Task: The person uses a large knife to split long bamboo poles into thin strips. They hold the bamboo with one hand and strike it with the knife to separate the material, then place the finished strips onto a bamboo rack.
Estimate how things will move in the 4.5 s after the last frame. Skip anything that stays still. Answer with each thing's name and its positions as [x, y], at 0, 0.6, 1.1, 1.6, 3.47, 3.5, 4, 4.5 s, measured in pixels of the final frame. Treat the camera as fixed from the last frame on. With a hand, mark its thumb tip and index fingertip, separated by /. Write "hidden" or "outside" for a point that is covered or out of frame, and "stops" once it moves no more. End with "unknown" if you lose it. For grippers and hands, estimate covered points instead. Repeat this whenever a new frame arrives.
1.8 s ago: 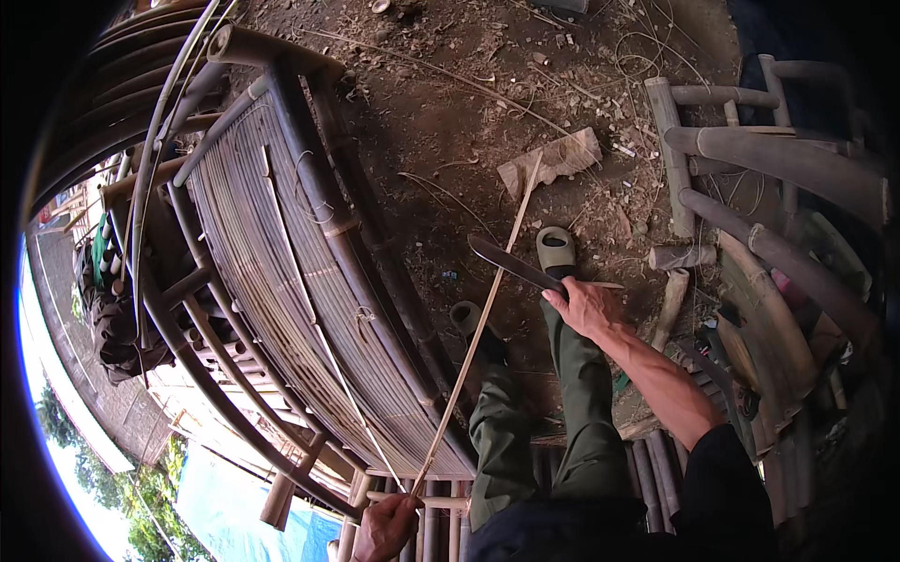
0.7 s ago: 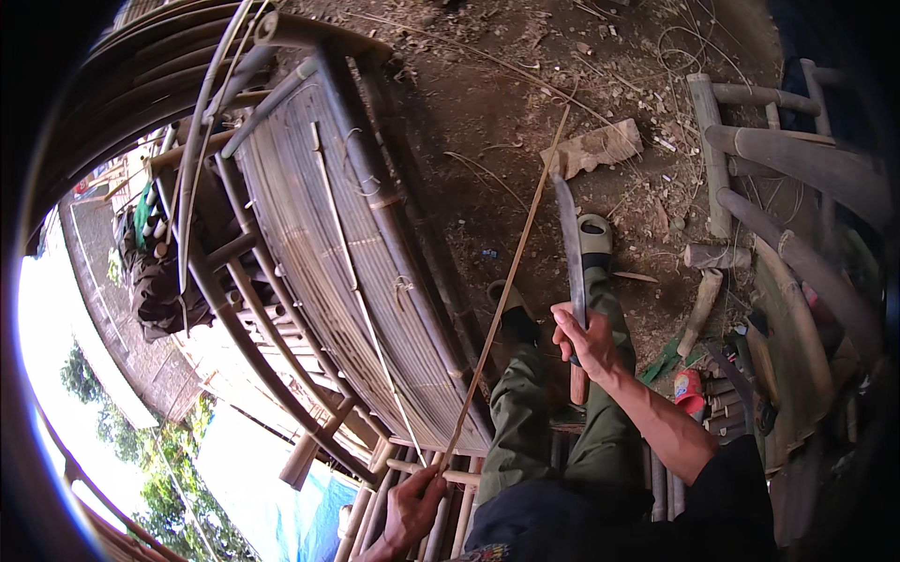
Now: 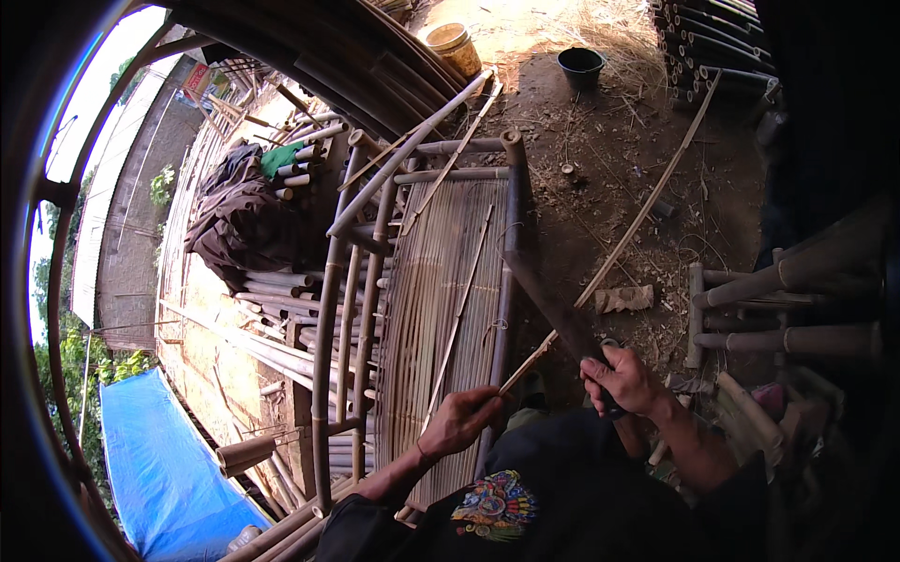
large knife with wooden handle: [574, 334] [668, 240] [614, 213] [552, 287] [790, 115] [779, 114] [526, 283] [615, 204]
long thin bamboo strip: [591, 288] [583, 317] [549, 247] [549, 250] [584, 268] [551, 261] [524, 254] [577, 270]
left hand: [499, 403]/[506, 401] [482, 425]/[490, 408] [516, 335]/[527, 321] [513, 335]/[516, 313] [437, 450]/[444, 441] [441, 445]/[448, 434] [495, 337]/[516, 317] [509, 395]/[530, 375]
right hand: [586, 359]/[589, 377] [629, 246]/[632, 254] [619, 242]/[634, 214] [566, 315]/[597, 298] [786, 122]/[781, 162] [781, 122]/[775, 161] [539, 322]/[576, 309] [622, 238]/[639, 248]

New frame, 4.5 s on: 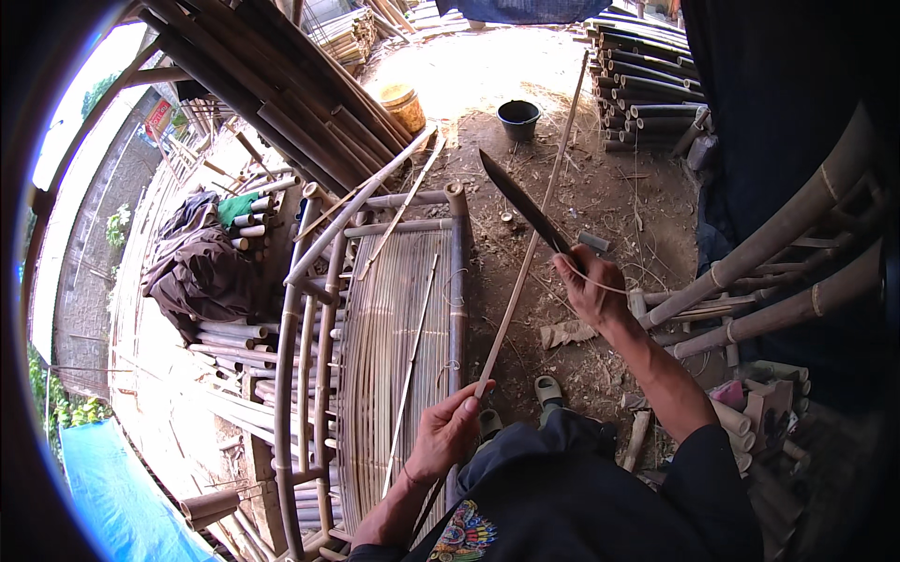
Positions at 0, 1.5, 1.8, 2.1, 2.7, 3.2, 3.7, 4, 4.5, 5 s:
large knife with wooden handle: [546, 232] [681, 161] [493, 319] [509, 292] [552, 282] [617, 201] [729, 154] [520, 318] [553, 269] [549, 314]
long thin bamboo strip: [517, 288] [523, 291] [497, 278] [502, 289] [533, 302] [558, 311] [550, 321] [528, 285] [539, 294] [549, 310]
left hand: [471, 399]/[488, 384] [437, 452]/[456, 440] [471, 333]/[490, 331] [481, 352]/[493, 341] [471, 442]/[472, 420] [454, 478]/[457, 454] [425, 497]/[428, 475] [504, 345]/[510, 325] [501, 394]/[507, 364] [481, 451]/[487, 421]
right hand: [553, 258]/[570, 266] [683, 175]/[680, 199] [505, 343]/[539, 319] [518, 315]/[552, 298] [566, 300]/[593, 284] [627, 217]/[646, 229] [730, 153]/[728, 186] [530, 343]/[561, 325] [561, 297]/[590, 287] [571, 333]/[592, 294]

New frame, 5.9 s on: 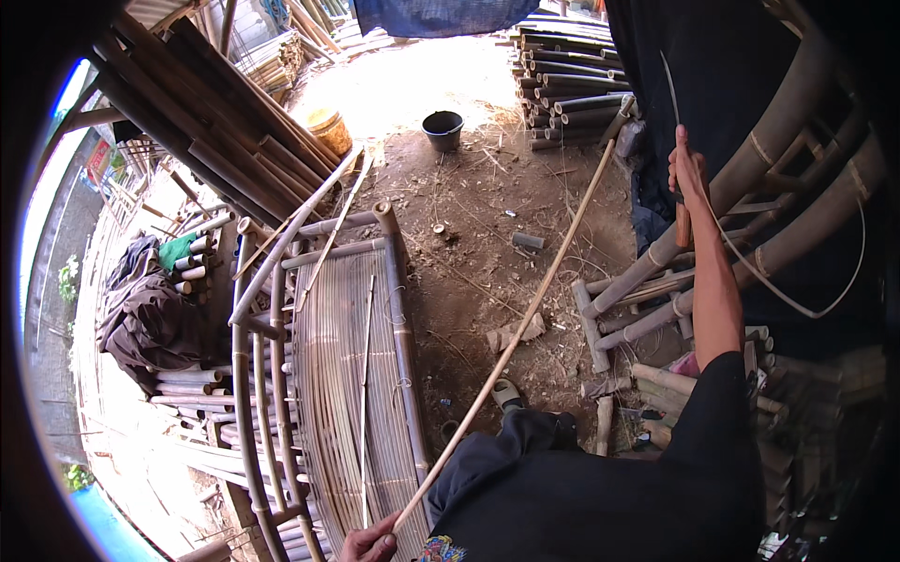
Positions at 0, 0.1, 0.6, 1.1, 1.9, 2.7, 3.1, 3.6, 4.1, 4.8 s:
large knife with wooden handle: [681, 140] [642, 139] [424, 276] [466, 212] [432, 265] [437, 301] [441, 381] [549, 150] [610, 118] [441, 301]
long thin bamboo strip: [520, 330] [451, 304] [247, 333] [421, 325] [411, 300] [443, 296] [448, 294] [486, 286] [492, 283] [444, 271]
left hand: [389, 536]/[395, 515] [365, 504]/[368, 488] [321, 283]/[325, 272] [404, 438]/[407, 416] [414, 424]/[412, 408] [423, 443]/[420, 427] [427, 446]/[422, 431] [402, 510]/[404, 507] [387, 515]/[389, 515] [438, 345]/[441, 329]
right hand: [681, 126]/[670, 161] [647, 137]/[629, 168] [396, 283]/[391, 296] [442, 231]/[443, 243] [449, 286]/[480, 283] [454, 325]/[484, 314] [459, 393]/[480, 356] [559, 174]/[581, 186] [609, 125]/[621, 147] [460, 337]/[485, 318]

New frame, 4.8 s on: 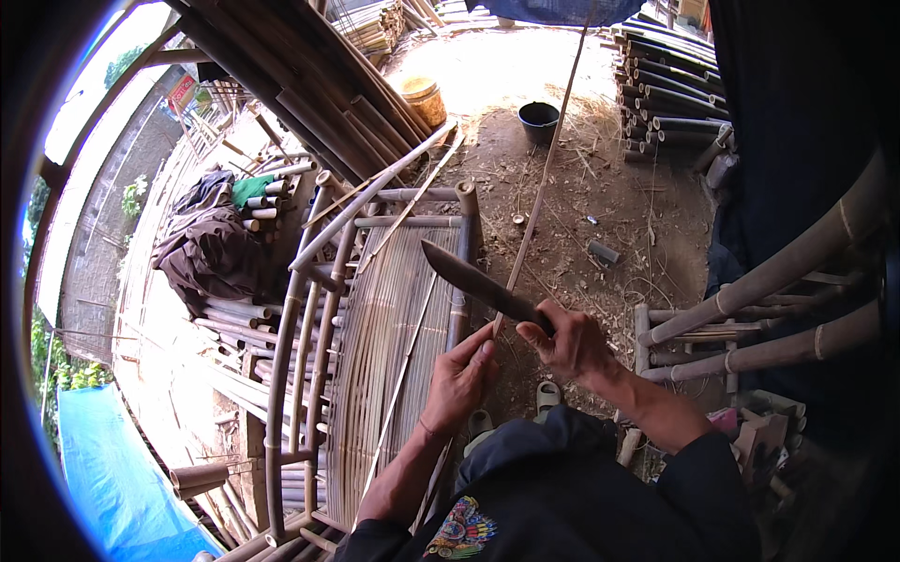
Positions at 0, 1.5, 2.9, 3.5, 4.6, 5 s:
large knife with wooden handle: [505, 301] [528, 112] [513, 108] [529, 75] [500, 138] [532, 97]
long thin bamboo strip: [515, 273] [503, 199] [498, 139] [505, 138] [491, 130] [511, 138]
left hand: [490, 344]/[498, 328] [467, 320]/[472, 310] [473, 216]/[483, 215] [462, 245]/[477, 242] [490, 148]/[490, 153] [492, 199]/[492, 198]
right hand: [514, 341]/[543, 328] [509, 120]/[512, 136] [525, 114]/[540, 126] [538, 85]/[552, 98] [506, 143]/[528, 141] [538, 103]/[560, 122]

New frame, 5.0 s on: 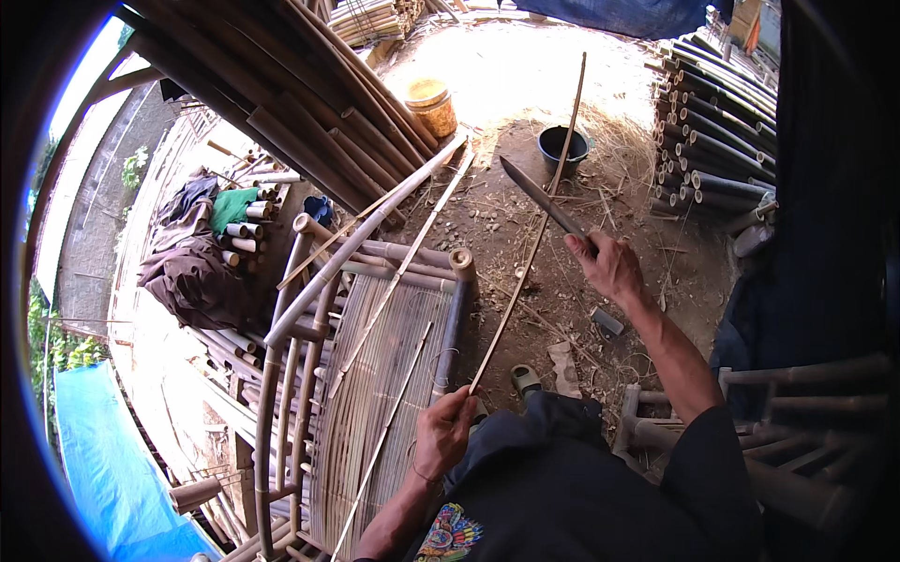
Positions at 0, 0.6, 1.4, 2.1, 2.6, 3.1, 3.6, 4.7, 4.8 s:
large knife with wooden handle: [561, 218] [590, 191] [525, 249] [538, 266] [489, 327] [549, 248] [524, 311] [487, 312] [477, 332]
long thin bamboo strip: [516, 295] [537, 303] [497, 307] [508, 327] [491, 309] [510, 323] [511, 340] [474, 306] [478, 310]
left hand: [472, 401]/[474, 390] [457, 451]/[461, 439] [479, 370]/[479, 357] [448, 453]/[448, 438] [468, 377]/[473, 358] [460, 435]/[464, 410] [442, 467]/[447, 444] [457, 388]/[458, 375] [463, 387]/[461, 373]
right hand: [567, 243]/[591, 258] [598, 207]/[602, 231] [533, 267]/[560, 264] [563, 266]/[580, 262] [505, 341]/[535, 323] [560, 269]/[578, 272] [560, 293]/[578, 281] [494, 334]/[525, 311] [492, 340]/[523, 315]

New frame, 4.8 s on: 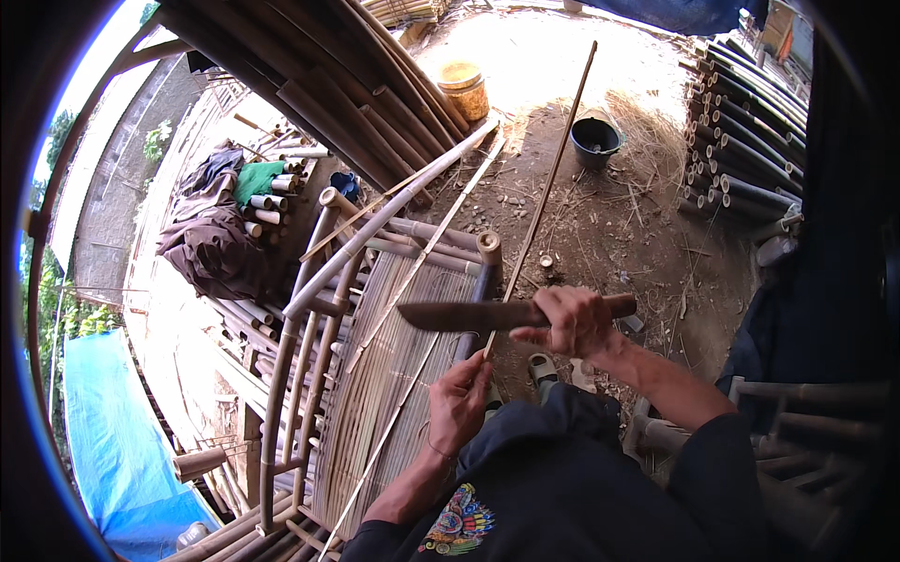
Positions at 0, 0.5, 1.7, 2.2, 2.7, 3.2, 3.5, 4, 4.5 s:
large knife with wooden handle: [506, 315] [580, 223] [535, 291] [543, 305] [625, 185] [752, 156] [688, 170] [618, 154] [375, 201]
long thin bamboo strip: [509, 292] [540, 303] [536, 272] [550, 286] [574, 291] [570, 322] [564, 290] [392, 394] [305, 402]
left hand: [487, 370]/[487, 355] [486, 419]/[486, 403] [502, 356]/[510, 335] [515, 371]/[520, 345] [492, 429]/[500, 401] [428, 503]/[437, 482] [446, 466]/[451, 440] [375, 406]/[372, 413] [303, 413]/[316, 426]
right hand: [522, 323]/[553, 301] [588, 242]/[609, 247] [551, 308]/[582, 291] [560, 306]/[586, 286] [633, 220]/[645, 226] [747, 157]/[741, 192] [691, 173]/[683, 191] [598, 147]/[594, 160] [360, 219]/[375, 228]

